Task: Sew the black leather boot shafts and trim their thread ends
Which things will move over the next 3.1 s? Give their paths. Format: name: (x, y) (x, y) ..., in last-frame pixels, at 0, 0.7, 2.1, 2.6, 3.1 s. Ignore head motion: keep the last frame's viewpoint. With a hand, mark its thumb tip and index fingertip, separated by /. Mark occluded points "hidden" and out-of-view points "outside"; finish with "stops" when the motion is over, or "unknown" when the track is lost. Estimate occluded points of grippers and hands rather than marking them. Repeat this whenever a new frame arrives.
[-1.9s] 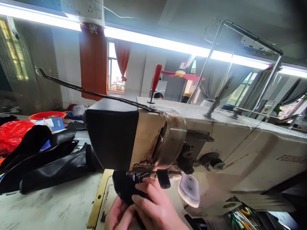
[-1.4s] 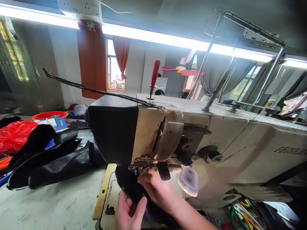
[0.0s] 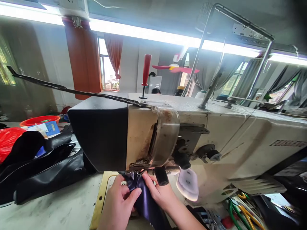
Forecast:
black leather boot shaft: (146, 204) (131, 202) hidden outside outside
black leather boot shaft: (52, 179) (52, 179) (52, 179) (55, 216) outside
left hand: (139, 185)/(132, 183) (133, 176)/(133, 176) unknown
right hand: (146, 176)/(144, 185) (142, 185)/(141, 173) unknown

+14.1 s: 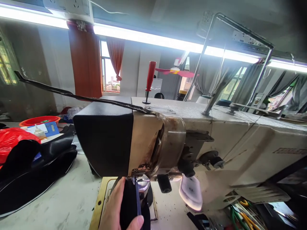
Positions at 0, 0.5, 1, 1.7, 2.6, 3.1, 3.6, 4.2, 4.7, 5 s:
black leather boot shaft: (134, 204) (135, 199) (130, 205) (132, 207) (134, 210) (131, 213) (132, 209) (133, 211) (133, 216) (132, 219)
left hand: (133, 214)/(122, 181) (134, 194)/(133, 179) (137, 189)/(138, 182) (137, 194)/(142, 179) (133, 191)/(133, 175) (113, 209)/(116, 197) outside/(128, 214) (117, 212)/(117, 223) (128, 194)/(131, 194) (129, 195)/(130, 195)

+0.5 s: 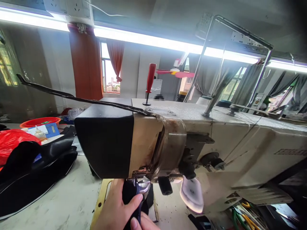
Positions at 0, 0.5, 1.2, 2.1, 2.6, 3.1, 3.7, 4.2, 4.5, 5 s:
black leather boot shaft: (136, 199) (130, 205) (133, 207) (134, 210) (131, 213) (132, 209) (133, 211) (133, 216) (133, 219) (134, 223)
left hand: (135, 194)/(133, 179) (137, 189)/(138, 182) (138, 194)/(143, 179) (134, 191)/(133, 175) (113, 209)/(117, 197) outside/(128, 214) (118, 212)/(117, 223) (129, 194)/(131, 194) (129, 195)/(130, 195) (126, 196)/(131, 200)

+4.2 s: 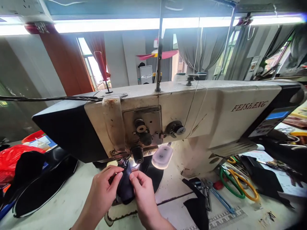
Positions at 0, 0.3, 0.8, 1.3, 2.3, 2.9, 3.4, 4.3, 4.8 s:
black leather boot shaft: (127, 187) (126, 189) (128, 191) (127, 188) (124, 192) (126, 186) (124, 185) (134, 187) (133, 183)
left hand: (121, 172)/(124, 172) (121, 173)/(124, 173) (118, 174)/(124, 176) (117, 174)/(124, 176) (122, 181)/(129, 175) (121, 186)/(125, 173) (117, 193)/(116, 194) (124, 181)/(126, 187) (119, 181)/(125, 187)
right hand: (130, 172)/(129, 181) (132, 170)/(129, 173) unknown

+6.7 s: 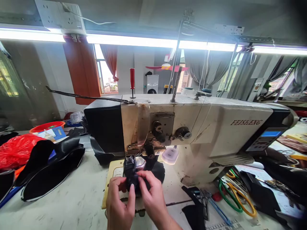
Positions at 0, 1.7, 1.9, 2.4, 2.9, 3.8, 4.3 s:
small metal thread snips: (206, 207) (187, 180) (142, 169) (140, 166) (140, 167) (138, 166) (138, 165)
left hand: (130, 185)/(126, 180) (118, 186)/(133, 169) (119, 187)/(133, 169) (120, 187)/(136, 173) (120, 187)/(136, 175) unknown
right hand: (141, 177)/(138, 177) (189, 183)/(185, 177) (149, 177)/(144, 168) (144, 172)/(140, 169) (143, 171)/(140, 170) (143, 171)/(140, 169) (143, 169)/(140, 166)

